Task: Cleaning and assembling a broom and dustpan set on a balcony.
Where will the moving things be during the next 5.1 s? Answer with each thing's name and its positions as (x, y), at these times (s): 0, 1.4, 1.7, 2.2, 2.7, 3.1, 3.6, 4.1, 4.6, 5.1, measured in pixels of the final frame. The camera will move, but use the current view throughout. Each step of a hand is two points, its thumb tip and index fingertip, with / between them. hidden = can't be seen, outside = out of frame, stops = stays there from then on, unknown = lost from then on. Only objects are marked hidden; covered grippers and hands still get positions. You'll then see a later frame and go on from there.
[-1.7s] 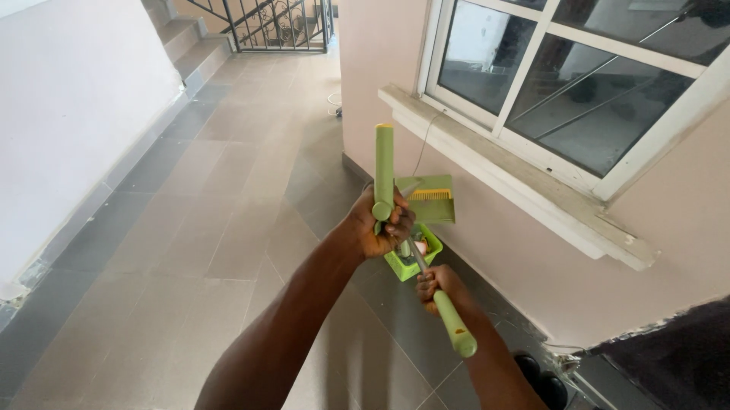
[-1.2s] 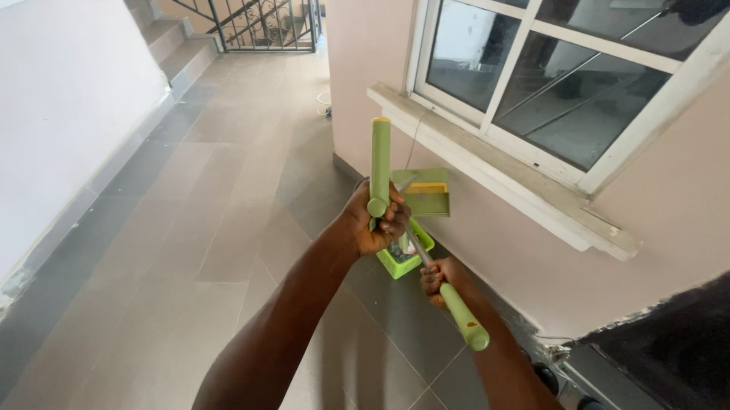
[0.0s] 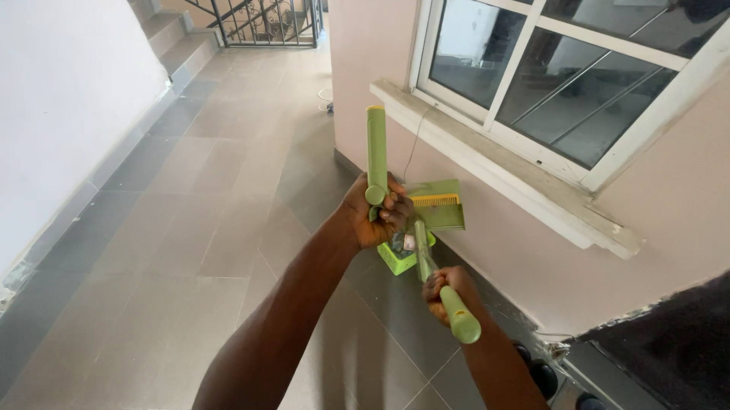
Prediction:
left hand: (398, 184)/(379, 193) (405, 197)/(394, 203) (409, 197)/(398, 201) (417, 202)/(406, 207) (423, 207)/(410, 211) (415, 201)/(408, 204) (418, 204)/(406, 210) (422, 206)/(409, 212) (424, 203)/(410, 208) (424, 207)/(409, 215)
right hand: (435, 269)/(440, 271) (417, 266)/(422, 271) (421, 276)/(428, 280) (421, 275)/(430, 278) (422, 266)/(429, 269) (425, 279)/(434, 284) (421, 263)/(432, 268) (423, 268)/(431, 271) (422, 260)/(427, 263) (418, 262)/(429, 265)

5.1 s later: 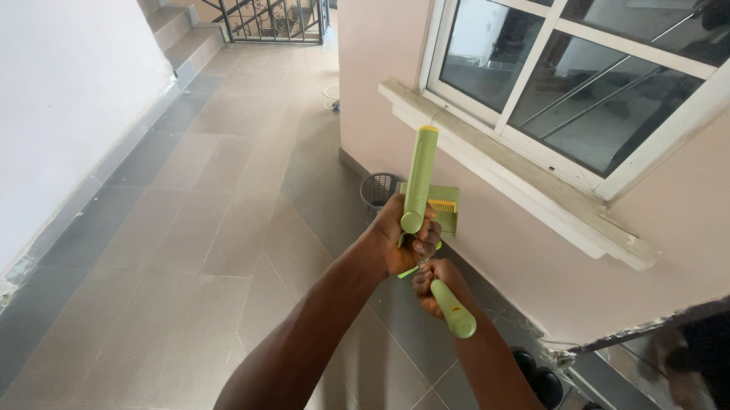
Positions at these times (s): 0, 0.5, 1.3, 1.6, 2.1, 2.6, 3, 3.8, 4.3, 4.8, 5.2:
green long-handled dustpan: (437, 208) (434, 211) (427, 211) (421, 211) (423, 203) (422, 197) (420, 196) (400, 197) (414, 197) (394, 189) (385, 196)
green broom with metal shaft: (435, 280) (437, 281) (423, 282) (420, 288) (421, 282) (423, 280) (421, 284) (434, 276) (441, 281) (450, 286) (450, 276)
left hand: (432, 212)/(416, 220) (431, 216)/(418, 223) (422, 213)/(410, 221) (420, 215)/(407, 224) (416, 207)/(404, 216) (419, 209)/(403, 214) (415, 208)/(401, 216) (411, 198)/(415, 207) (434, 207)/(429, 209) (428, 198)/(426, 206) (422, 195)/(426, 202)
right hand: (422, 265)/(433, 269) (418, 255)/(423, 262) (413, 262)/(417, 268) (414, 265)/(418, 269) (416, 274)/(422, 276) (417, 255)/(419, 261) (411, 264)/(416, 267) (434, 271)/(436, 274) (439, 274)/(443, 278) (445, 284)/(452, 288) (446, 271)/(450, 275)

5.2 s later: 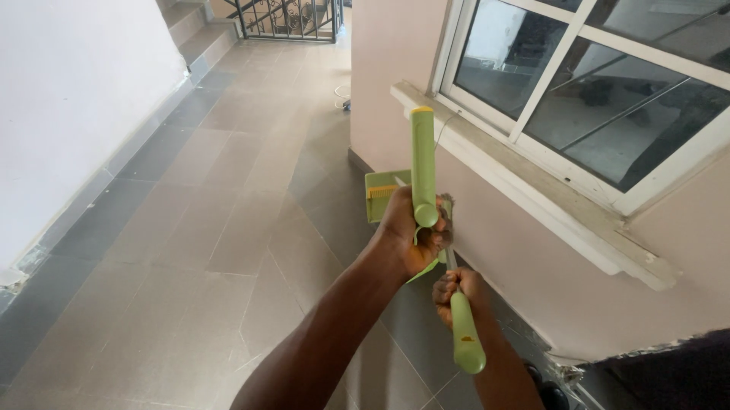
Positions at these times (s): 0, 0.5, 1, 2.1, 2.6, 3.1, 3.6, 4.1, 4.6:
green long-handled dustpan: (391, 194) (384, 221) (372, 241) (382, 321) (379, 327) (376, 329) (374, 326) (372, 327) (378, 322)
green broom with metal shaft: (454, 277) (459, 267) (457, 254) (417, 293) (414, 316) (423, 314) (432, 313) (422, 314) (441, 318)
left hand: (429, 194)/(433, 201) (431, 195)/(442, 204) (422, 195)/(434, 204) (403, 231)/(414, 239) (398, 240)/(403, 252) (392, 252)/(399, 249) (406, 265)/(402, 257) (419, 279)/(418, 267) (443, 248)/(441, 248)
right hand: (450, 272)/(454, 276) (449, 230)/(435, 228) (447, 230)/(434, 231) (422, 269)/(413, 278) (411, 294)/(403, 297) (436, 288)/(422, 293) (449, 292)/(435, 288) (419, 292)/(427, 288) (452, 283)/(455, 300)

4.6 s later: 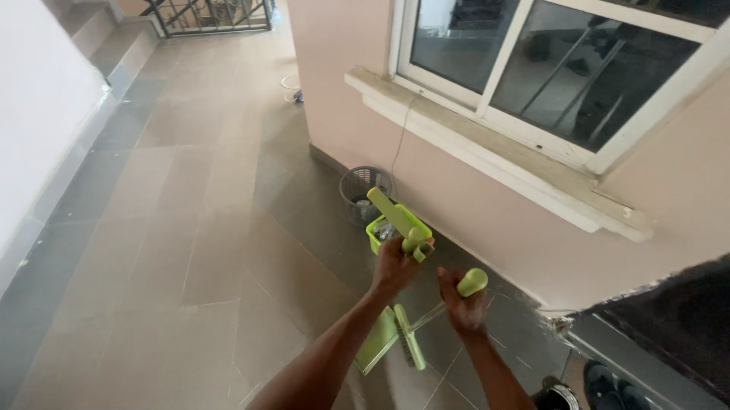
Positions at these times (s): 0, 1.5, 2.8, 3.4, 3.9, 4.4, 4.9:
green long-handled dustpan: (378, 338) (431, 303) (375, 326) stops
green broom with metal shaft: (436, 311) (535, 314) (459, 310) (518, 325) (582, 364) (605, 379) (621, 371)
left hand: (428, 244)/(425, 243) (449, 205)/(447, 213) (362, 238)/(340, 230) (514, 300)/(508, 289) (585, 361)/(585, 368) (585, 408)/(575, 404) (629, 405)/(621, 400)
right hand: (441, 274)/(447, 291) (541, 270)/(549, 274) (458, 244)/(460, 269) (503, 295)/(514, 294) (591, 347)/(597, 356) (609, 389)/(618, 396) (650, 375)/(651, 374)

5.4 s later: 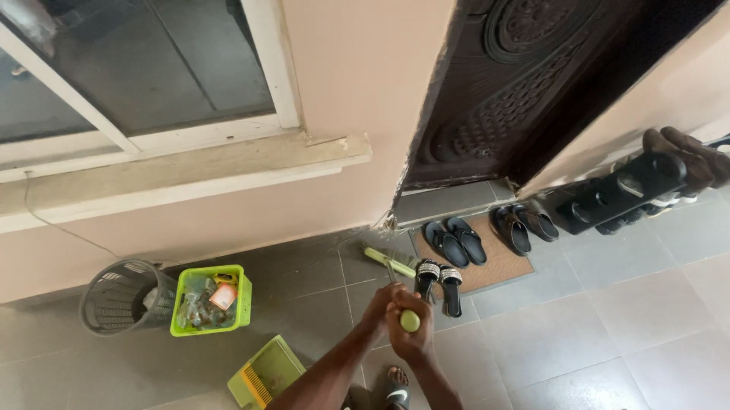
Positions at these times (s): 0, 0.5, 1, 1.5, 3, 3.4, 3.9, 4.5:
green broom with metal shaft: (396, 284) (407, 275) (392, 287) (381, 270) (285, 302) (285, 310) (262, 316) (305, 325)
left hand: (415, 296)/(401, 299) (416, 272)/(422, 281) (410, 286)/(411, 292) (396, 282)/(398, 286) (333, 309)/(328, 311) (327, 307)/(321, 312) (312, 320)/(306, 324) (342, 322)/(334, 334)
right hand: (394, 308)/(396, 312) (415, 292)/(414, 294) (408, 289)/(414, 287) (376, 315)/(372, 311) (321, 343)/(313, 340) (309, 346)/(307, 345) (298, 391)/(300, 386) (316, 375)/(317, 372)

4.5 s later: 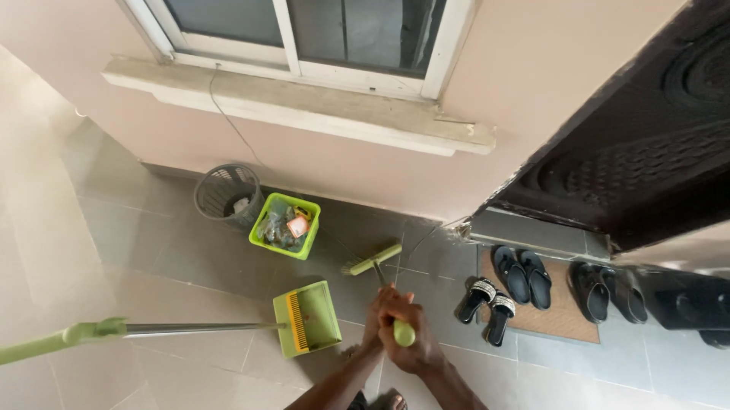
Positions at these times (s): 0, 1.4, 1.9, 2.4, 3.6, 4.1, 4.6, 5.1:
green broom with metal shaft: (383, 284) (494, 310) (494, 335) (494, 346) (502, 362) (467, 346) (483, 335) (457, 331)
left hand: (411, 299)/(399, 306) (516, 363)/(501, 353) (506, 379)/(498, 364) (508, 387)/(502, 369) (530, 406)/(514, 398) (471, 385)/(467, 380) (503, 329)/(510, 345) (464, 366)/(465, 357)
right hand: (385, 329)/(388, 327) outside/(500, 408) (505, 399)/(507, 399) (524, 385)/(523, 384) outside (468, 400)/(469, 401) (492, 362)/(502, 366) (457, 351)/(464, 352)

